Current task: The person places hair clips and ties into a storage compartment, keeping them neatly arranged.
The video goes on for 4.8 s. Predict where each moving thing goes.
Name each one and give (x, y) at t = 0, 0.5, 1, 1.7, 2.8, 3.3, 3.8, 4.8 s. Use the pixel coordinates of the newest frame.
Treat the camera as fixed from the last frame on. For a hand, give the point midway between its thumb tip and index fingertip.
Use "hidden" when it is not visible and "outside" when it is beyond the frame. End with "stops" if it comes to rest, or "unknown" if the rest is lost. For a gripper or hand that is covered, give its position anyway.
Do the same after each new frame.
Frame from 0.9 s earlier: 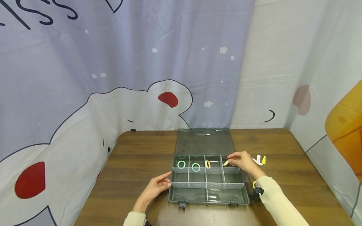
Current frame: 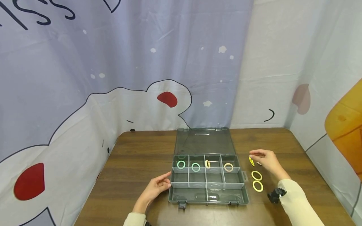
yellow hair tie: (257, 176) (257, 176) (257, 176) (259, 175) (255, 162) (240, 159) (223, 157) (192, 162)
right hand: (246, 154) (256, 166) (255, 173) (257, 171) (254, 159) (239, 155) (222, 154) (192, 159)

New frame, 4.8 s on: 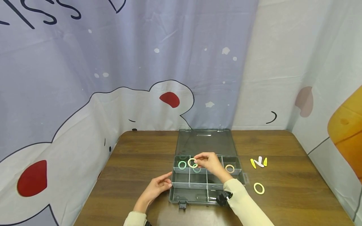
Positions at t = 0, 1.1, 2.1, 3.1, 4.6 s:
yellow hair tie: (193, 163) (177, 175) (177, 177) (183, 178) (183, 178)
right hand: (193, 159) (176, 171) (177, 172) (208, 156) (258, 183)

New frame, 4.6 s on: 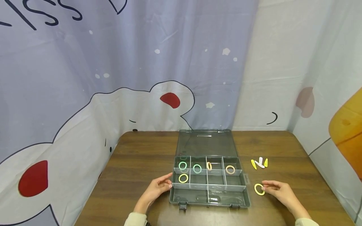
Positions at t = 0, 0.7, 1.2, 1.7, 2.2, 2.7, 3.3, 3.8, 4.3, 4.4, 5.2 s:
yellow hair tie: (260, 189) (261, 191) (264, 187) (265, 176) (254, 167) (234, 163) (210, 165) (199, 172) (194, 175) stops
right hand: (259, 184) (258, 187) (260, 182) (262, 170) (252, 163) (233, 158) (209, 161) (198, 168) (194, 171) stops

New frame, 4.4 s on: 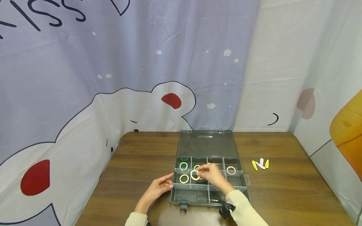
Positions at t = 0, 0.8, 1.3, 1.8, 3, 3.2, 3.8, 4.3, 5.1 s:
right hand: (194, 171) (195, 173) (197, 172) (203, 165) (251, 158) (252, 162) (251, 164) (250, 166) (249, 162)

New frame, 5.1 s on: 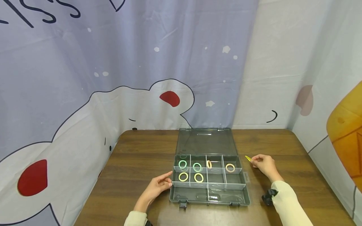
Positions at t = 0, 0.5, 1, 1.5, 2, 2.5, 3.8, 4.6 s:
yellow hair clip: (249, 159) (241, 152) (221, 157) (196, 170) (182, 184) (178, 189) (177, 194) (177, 194)
right hand: (248, 160) (241, 153) (220, 157) (195, 169) (182, 184) (179, 189) (179, 193) (186, 184)

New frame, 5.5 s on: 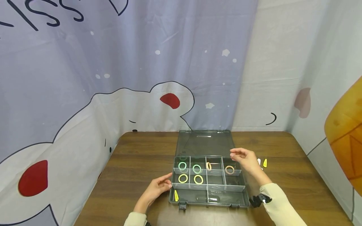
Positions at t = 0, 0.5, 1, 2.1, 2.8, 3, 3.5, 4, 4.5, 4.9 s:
yellow hair clip: (265, 163) (265, 163) (265, 163) (265, 162) (266, 157) (264, 156) (252, 153) (233, 153) (213, 160) (198, 169)
right hand: (228, 153) (252, 147) (263, 153) (262, 161) (264, 158) (262, 157) (250, 153) (231, 153) (211, 160) (197, 168)

